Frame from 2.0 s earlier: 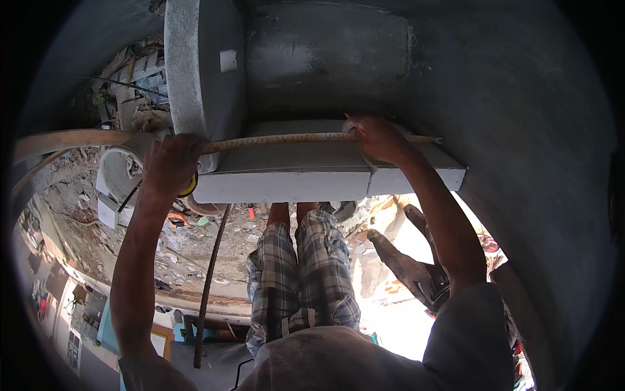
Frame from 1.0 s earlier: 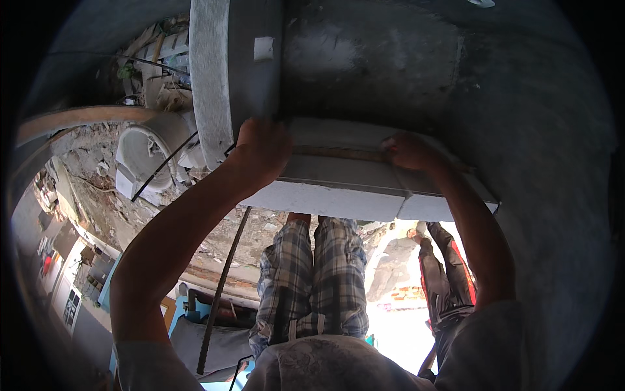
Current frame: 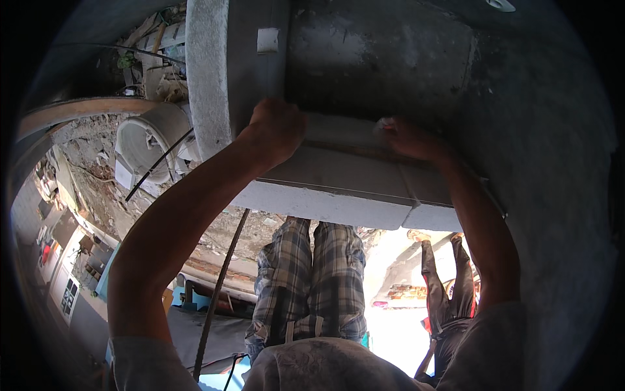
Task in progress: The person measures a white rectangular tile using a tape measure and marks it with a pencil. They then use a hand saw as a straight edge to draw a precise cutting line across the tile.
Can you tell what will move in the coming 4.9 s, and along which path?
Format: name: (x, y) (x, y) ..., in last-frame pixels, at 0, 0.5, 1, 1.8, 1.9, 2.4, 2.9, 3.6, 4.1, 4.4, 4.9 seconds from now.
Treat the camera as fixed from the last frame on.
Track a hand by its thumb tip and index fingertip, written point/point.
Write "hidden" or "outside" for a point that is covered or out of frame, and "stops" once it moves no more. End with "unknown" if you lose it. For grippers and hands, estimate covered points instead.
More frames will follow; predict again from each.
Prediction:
orange pencil: (389, 126) (358, 119) (355, 122) (358, 122) (357, 122) (356, 122) (347, 118) (341, 121) (342, 121) (342, 120) hidden
right hand: (380, 138)/(380, 134) (341, 132)/(344, 137) (339, 134)/(341, 138) (340, 133)/(341, 139) (339, 134)/(342, 138) (340, 133)/(343, 139) (330, 130)/(335, 137) (323, 131)/(324, 138) (324, 130)/(324, 138) (323, 129)/(324, 137) (363, 99)/(358, 102)

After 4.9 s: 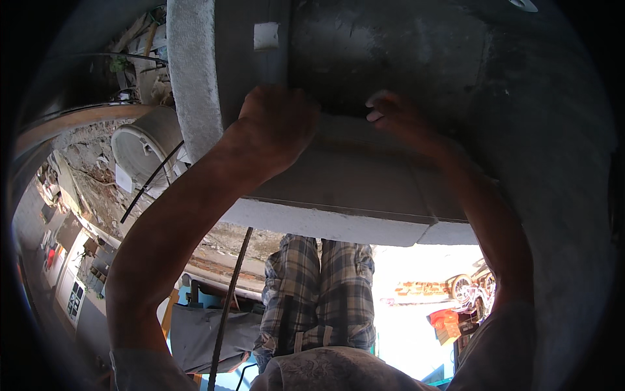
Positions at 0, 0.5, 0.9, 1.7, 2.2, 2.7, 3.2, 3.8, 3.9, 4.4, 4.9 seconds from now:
white rectangular block: (330, 195) (330, 195) (330, 195) (330, 195) (329, 194) (329, 204) (314, 281) (393, 340) (383, 332) (320, 313) (218, 297)
black and yellow tape measure: (324, 145) (198, 152) (172, 176) (159, 297) (219, 306) (234, 309) (243, 302) (267, 330) (263, 335) (251, 336) (243, 337)
orange pencil: hidden hidden hidden (400, 260) (355, 187) (371, 196) (431, 326) (436, 368) (423, 354) (350, 328) (220, 318)
left hand: (289, 127)/(288, 126) (240, 102)/(251, 96) (200, 125)/(215, 117) (140, 267)/(154, 256) (206, 286)/(218, 287) (228, 293)/(236, 294) (242, 289)/(245, 289) (273, 328)/(270, 319) (268, 334)/(264, 324) (267, 336)/(263, 331) (244, 335)/(246, 331)
right hand: (374, 102)/(368, 104) (398, 114)/(402, 123) (406, 119)/(405, 120) (365, 261)/(372, 252) (349, 209)/(344, 184) (353, 228)/(357, 191) (370, 316)/(399, 312) (394, 353)/(424, 355) (386, 345)/(411, 343) (330, 329)/(343, 320) (225, 313)/(222, 307)

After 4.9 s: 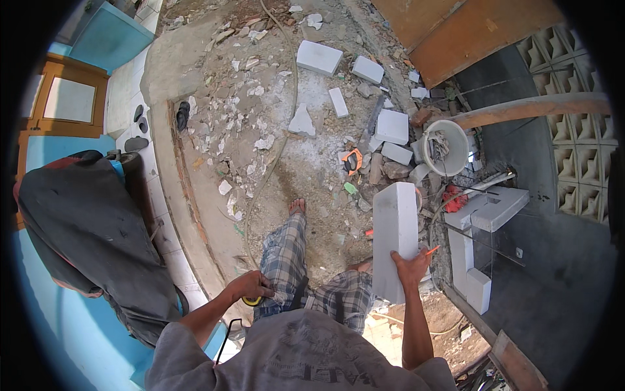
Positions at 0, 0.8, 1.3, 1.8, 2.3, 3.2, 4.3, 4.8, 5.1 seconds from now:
white rectangular block: (395, 238) (338, 122) (328, 119) (313, 100) (309, 102) (314, 108) stops
black and yellow tape measure: (252, 297) (247, 202) (265, 157) (278, 128) (268, 113) (273, 102) (308, 149) (316, 145) (319, 140)
orange pencil: (431, 251) (367, 136) (347, 133) (361, 116) (359, 93) (337, 81) hidden (319, 133) (319, 127)
left hand: (271, 297)/(268, 293) (263, 183)/(256, 194) (303, 150)/(292, 128) (291, 120)/(283, 112) (281, 104)/(278, 111) (275, 84)/(277, 90) (312, 134)/(309, 135) (310, 143)/(309, 142) (304, 142)/(300, 140)
right hand: (393, 253)/(422, 246) (336, 129)/(360, 137) (326, 117)/(344, 133) (342, 102)/(359, 115) (344, 93)/(356, 97) (325, 84)/(331, 81) (307, 138)/(304, 139) (310, 148)/(316, 141) (317, 144)/(318, 135)

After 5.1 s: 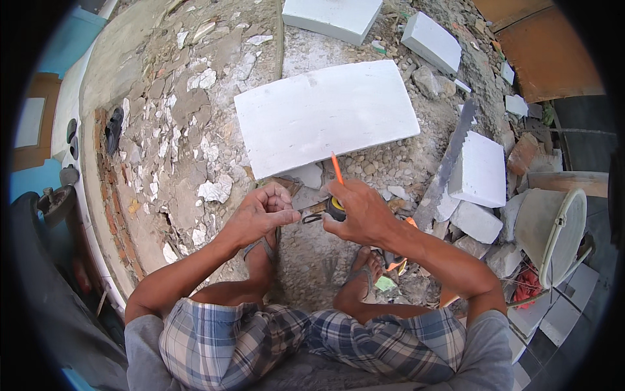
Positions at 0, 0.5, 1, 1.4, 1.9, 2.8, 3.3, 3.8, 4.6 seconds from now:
black and yellow tape measure: (336, 207) (419, 134) (414, 122) (416, 125) stops
orange pencil: (337, 171) (419, 105) (415, 95) (419, 99) (419, 104) (420, 103) (421, 105) (422, 106) hidden
left hand: (295, 215)/(286, 205) (239, 170)/(233, 166) (243, 159)/(238, 156) (251, 162)/(243, 159) stops
right hand: (331, 219)/(333, 191) (413, 133)/(415, 123) (407, 120)/(411, 113) (410, 123)/(413, 117) stops

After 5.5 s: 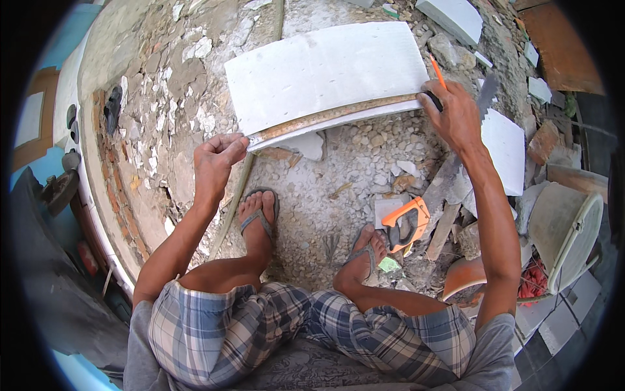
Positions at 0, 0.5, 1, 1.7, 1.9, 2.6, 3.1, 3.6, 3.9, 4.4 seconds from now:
black and yellow tape measure: (434, 101) (431, 100) (430, 101) (426, 100) (430, 103) (453, 108) (458, 116) (447, 106) stops
orange pencil: (438, 73) (438, 71) (439, 75) (437, 79) (447, 80) (438, 144) (417, 144) (396, 122) (393, 118) (378, 117)
left hand: (244, 139)/(243, 138) (245, 137)/(243, 137) (244, 136)/(242, 133) (412, 100)/(412, 83) (411, 97)/(414, 87) (416, 86)/(411, 81) (441, 103)/(443, 94) (419, 96)/(424, 85) (414, 98)/(408, 91) (415, 97)/(409, 91)
right hand: (426, 99)/(430, 90) (426, 98)/(431, 89) (425, 98)/(430, 90) (423, 99)/(428, 90) (426, 101)/(433, 88) (421, 134)/(413, 129) (389, 141)/(393, 140) (373, 121)/(380, 121) (369, 117)/(377, 119) (358, 117)/(365, 118)

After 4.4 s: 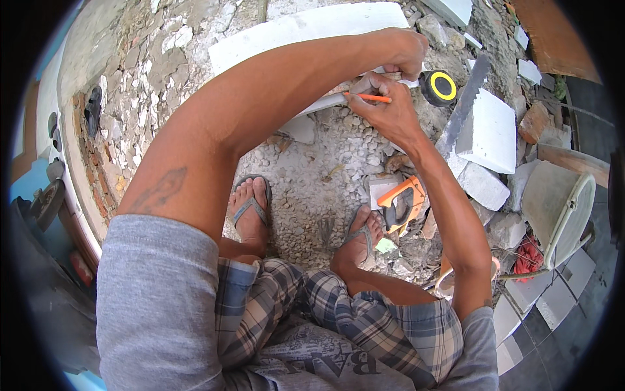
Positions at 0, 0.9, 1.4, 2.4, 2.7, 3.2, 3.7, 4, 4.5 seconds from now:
orange pencil: (370, 97) (371, 97) (372, 96) (344, 110) (347, 112) (330, 176) (332, 170) (334, 172) (347, 147)
right hand: (350, 98)/(356, 98) (350, 99)/(354, 100) (351, 98)/(355, 100) (325, 112)/(333, 108) (328, 114)/(336, 110) (321, 176)/(320, 167) (322, 173)/(321, 160) (325, 175)/(323, 159) (335, 150)/(336, 140)

